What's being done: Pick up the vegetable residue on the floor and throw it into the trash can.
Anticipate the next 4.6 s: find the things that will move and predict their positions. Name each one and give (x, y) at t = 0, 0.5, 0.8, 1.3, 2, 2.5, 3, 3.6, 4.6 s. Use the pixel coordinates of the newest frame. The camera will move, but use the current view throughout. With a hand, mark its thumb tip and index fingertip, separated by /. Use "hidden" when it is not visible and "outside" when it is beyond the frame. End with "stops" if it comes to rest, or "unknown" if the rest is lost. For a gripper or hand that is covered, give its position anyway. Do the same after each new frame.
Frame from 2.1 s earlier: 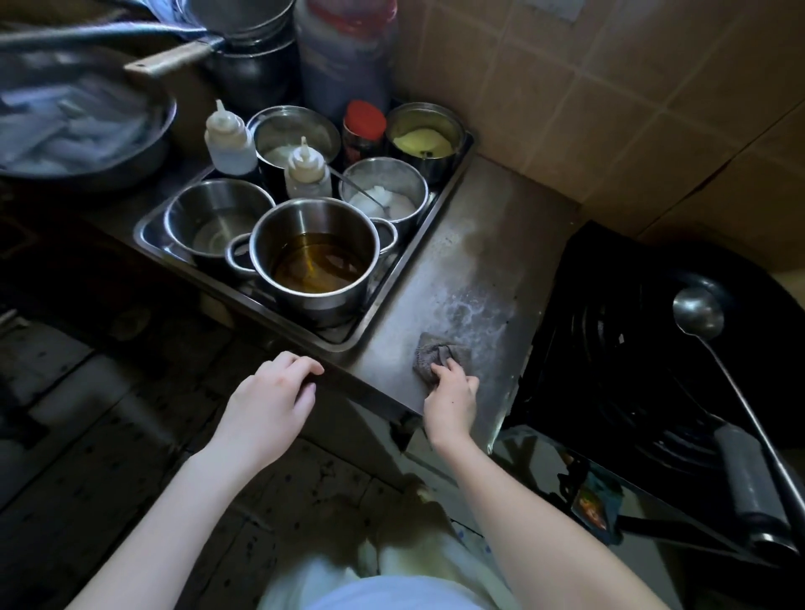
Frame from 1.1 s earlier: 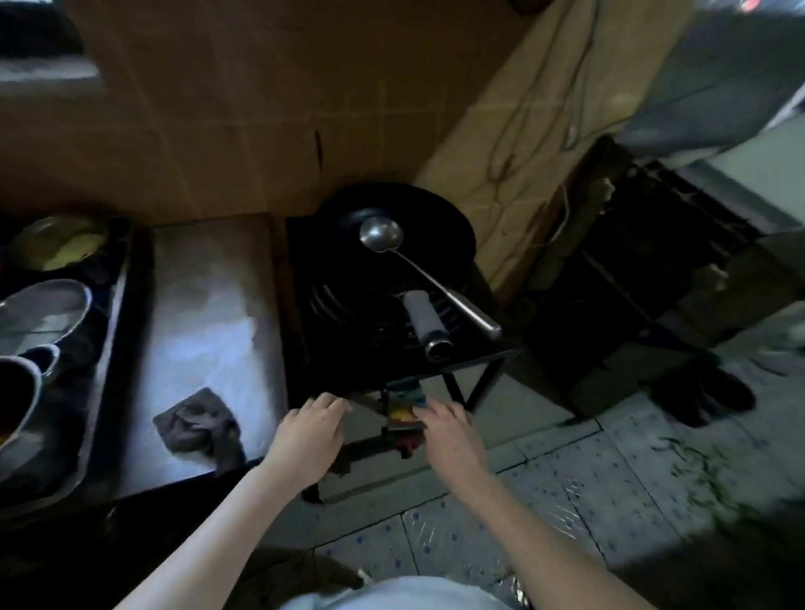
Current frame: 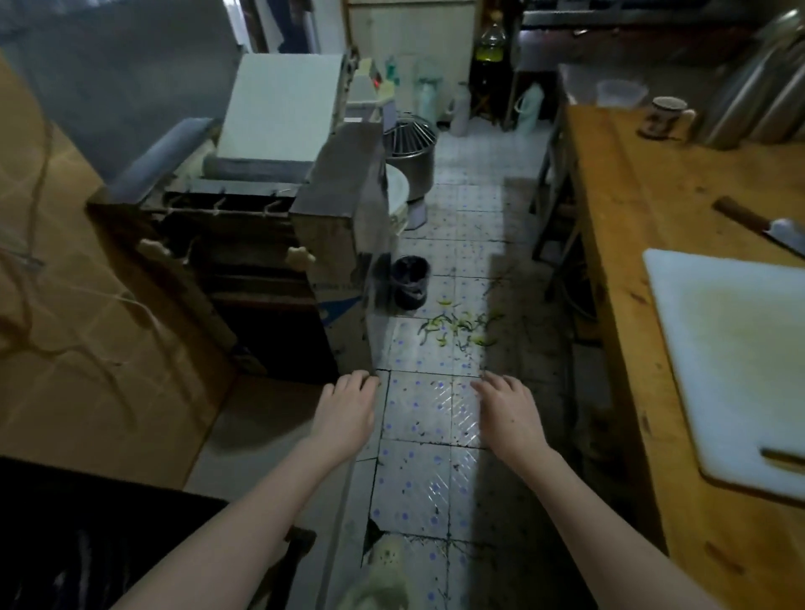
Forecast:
left hand: (370, 400)/(379, 370) (394, 329)/(404, 314) (425, 283)/(431, 270) (447, 245)/(451, 237) (435, 242)/(440, 238) (425, 301)/(429, 298) (434, 330)/(428, 316) (429, 329)/(433, 325) (421, 320)/(422, 321)
right hand: (486, 401)/(471, 374) (491, 346)/(484, 320) (504, 303)/(496, 285) (513, 261)/(505, 250) (486, 250)/(481, 243) (469, 303)/(462, 297) (465, 327)/(459, 319) (458, 325)/(452, 320) (442, 326)/(439, 323)

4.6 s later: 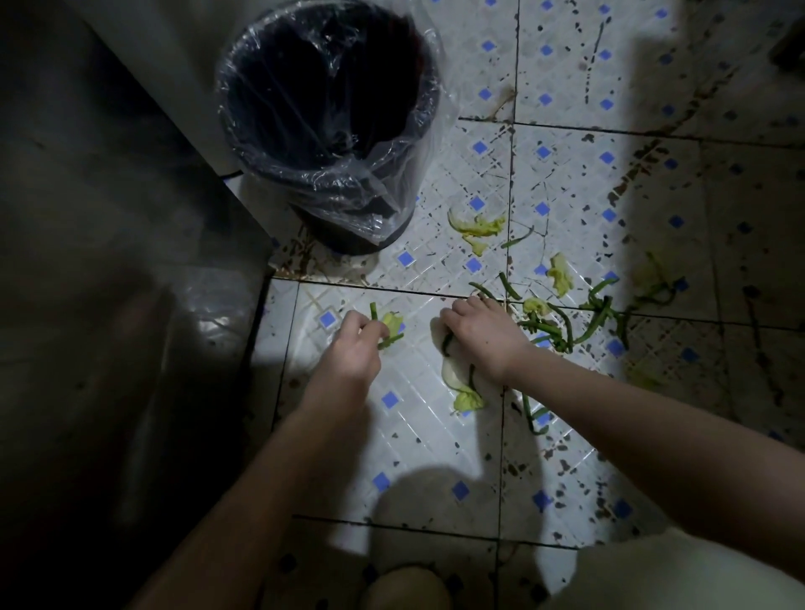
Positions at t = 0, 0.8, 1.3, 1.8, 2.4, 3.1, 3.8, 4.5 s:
bunch of green leaf and stem scraps: (389, 327) (417, 372) (443, 305) outside hidden hidden hidden hidden
pale leaf scrap with dark stems: (462, 385) (447, 368) (485, 300) (505, 119) (377, 43) hidden hidden hidden
curled yellow-green leaf scraps: (477, 228) (477, 228) (477, 228) (477, 228) (477, 228) (477, 228) (477, 228) (531, 232)
left hand: (378, 334)/(382, 327) (381, 363)/(394, 344) (389, 310)/(408, 285) (326, 127)/(368, 87) (259, 99)/(294, 43) (424, 134)/(444, 104) (466, 234)/(486, 205) (516, 238)/(526, 216)
right hand: (458, 335)/(446, 318) (486, 398)/(457, 368) (522, 320)/(487, 290) (543, 122)/(505, 98) (411, 32)/(363, 4) (556, 126)/(536, 103) (635, 260)/(619, 237) (615, 270)/(602, 255)

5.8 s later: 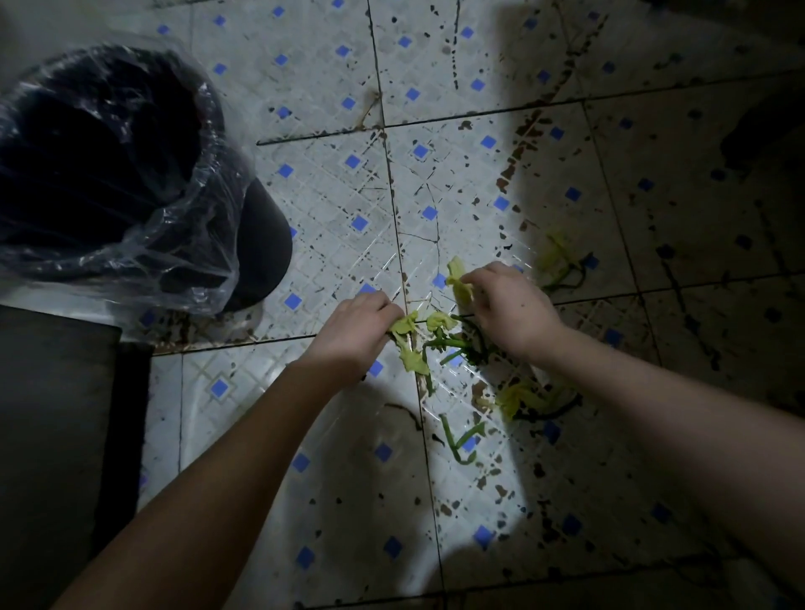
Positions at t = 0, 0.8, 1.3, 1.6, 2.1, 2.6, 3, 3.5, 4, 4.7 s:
curled yellow-green leaf scraps: (404, 325) (390, 315) (389, 316) (390, 303) (353, 245) (145, 117) (139, 207) hidden hidden hidden
bunch of leaf bits and dark green stems: (458, 299) (437, 322) (449, 334) (453, 317) (443, 254) (299, 142) (125, 91) hidden hidden hidden
left hand: (389, 324)/(405, 305) (355, 334)/(381, 299) (348, 334)/(376, 310) (341, 338)/(372, 303) (302, 296)/(325, 259) (42, 181)/(62, 125) (45, 252)/(22, 162) (30, 274)/outside (180, 262)/(171, 209) (357, 358)/(375, 325)
right hand: (480, 296)/(461, 276) (448, 338)/(433, 318) (471, 329)/(449, 319) (476, 311)/(452, 302) (460, 250)/(433, 239) (328, 130)/(286, 118) (154, 67)/(110, 71) (123, 137)/(79, 115) (323, 204)/(291, 170) (503, 337)/(473, 302)

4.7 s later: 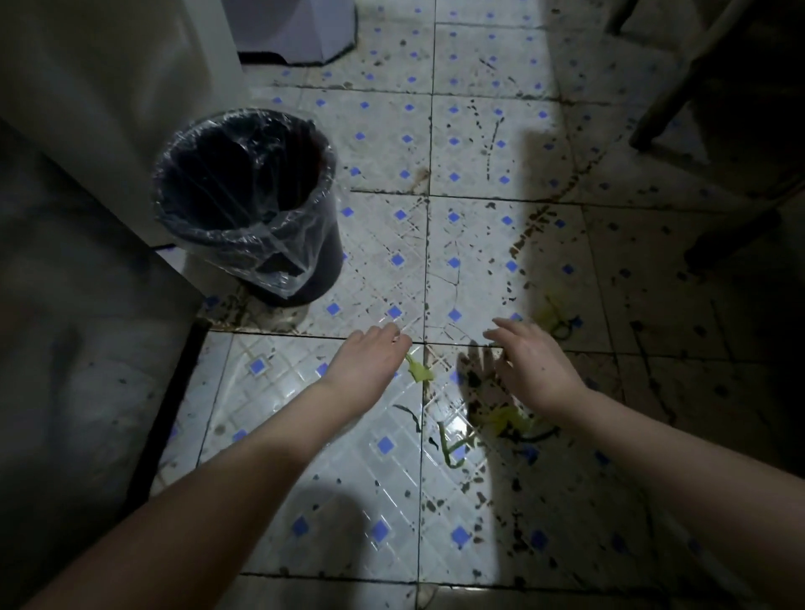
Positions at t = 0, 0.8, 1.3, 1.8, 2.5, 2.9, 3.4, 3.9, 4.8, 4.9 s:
light green leaf strip with bent stem: (419, 370) (426, 394) (424, 407) (459, 451) (457, 469) (459, 470) (445, 424) (406, 334) (252, 176) hidden
yellow-green leaf clump with dark stem: (506, 421) (506, 421) (506, 421) (503, 421) (500, 423) (504, 431) (508, 407) (479, 338) (332, 187) (318, 190)
left hand: (384, 357)/(403, 334) (418, 387)/(424, 377) (394, 401)/(420, 389) (443, 445)/(469, 425) (433, 458)/(457, 447) (438, 452)/(455, 441) (414, 418)/(442, 404) (368, 347)/(393, 320) (198, 212)/(231, 163) (200, 225)/(230, 168)
right hand: (502, 359)/(483, 329) (497, 386)/(485, 365) (501, 387)/(484, 371) (521, 406)/(503, 391) (527, 439)/(494, 414) (533, 438)/(505, 425) (535, 403)/(501, 389) (504, 334)/(475, 323) (359, 187)/(329, 173) (345, 191)/(315, 174)

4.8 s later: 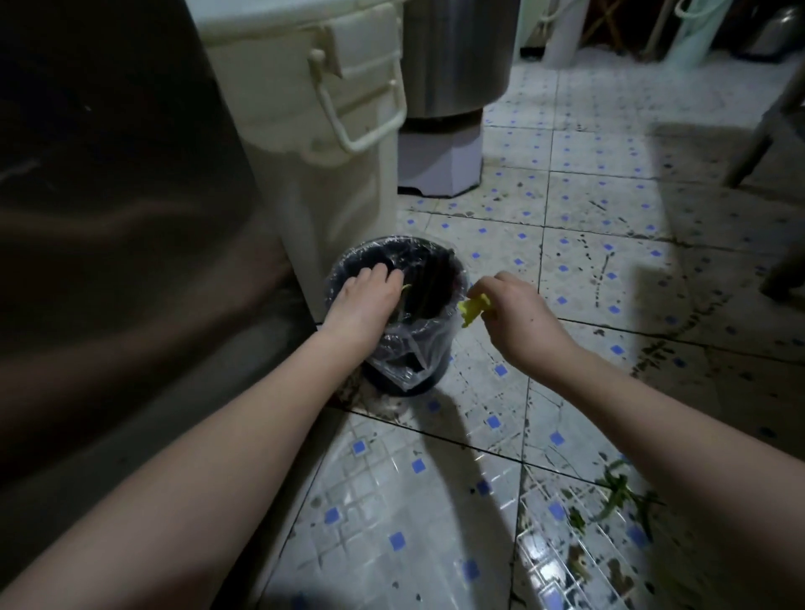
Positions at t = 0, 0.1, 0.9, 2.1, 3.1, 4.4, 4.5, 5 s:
bunch of thin green stems: (616, 488) (616, 488) (616, 488) (616, 488) (635, 502) (603, 473) (600, 467) (576, 412)
green stalk with yellowish leaf: (677, 471) (677, 471) (677, 471) (677, 471) (679, 469) (665, 480) (667, 473) (661, 422)
left hand: (361, 311)/(393, 278) (358, 320)/(390, 281) (335, 348)/(361, 312) (584, 457)/(600, 439) (586, 477)/(618, 487) (568, 464)/(594, 462) (569, 457)/(589, 456) (530, 402)/(558, 403)
right hand: (492, 309)/(468, 295) (478, 310)/(456, 294) (420, 312)/(406, 279) (747, 480)/(718, 444) (719, 498)/(685, 466) (690, 483)/(681, 490) (689, 477)/(683, 484) (692, 428)/(680, 423)

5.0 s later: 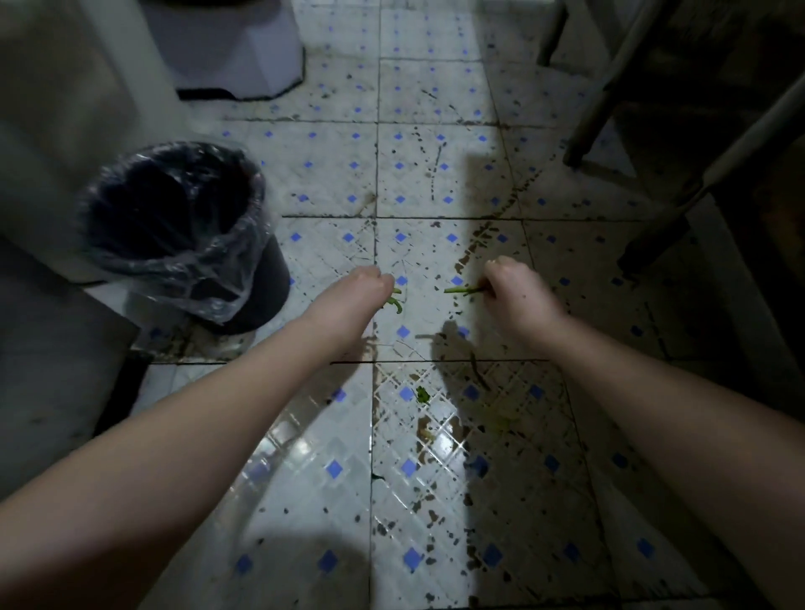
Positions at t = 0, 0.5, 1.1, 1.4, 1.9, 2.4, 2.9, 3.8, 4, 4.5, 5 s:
bunch of thin green stems: (395, 299) (233, 198) (161, 239) hidden hidden hidden hidden hidden hidden hidden hidden
green stalk with yellowish leaf: (468, 289) (359, 236) (239, 213) (200, 196) hidden hidden hidden hidden hidden hidden hidden
short dark green stem: (478, 371) (478, 371) (478, 371) (478, 371) (478, 371) (478, 371) (478, 371) (478, 371) (478, 371) (471, 365) (488, 398)
left hand: (351, 301)/(378, 296) (202, 211)/(216, 195) (108, 240)/(146, 206) (107, 269)/(134, 217) (138, 277)/(159, 229) (260, 290)/(294, 247) (359, 343)/(389, 312) (401, 394)/(430, 384) (406, 394)/(431, 388) (402, 393)/(426, 387) (421, 404)/(438, 403)
right hand: (491, 288)/(483, 286) (382, 235)/(374, 231) (261, 219)/(256, 217) (218, 207)/(208, 199) (241, 219)/(230, 206) (389, 272)/(379, 256) (518, 340)/(508, 334) (514, 394)/(509, 395) (501, 387)/(497, 394) (485, 378)/(473, 380) (490, 405)/(487, 400)

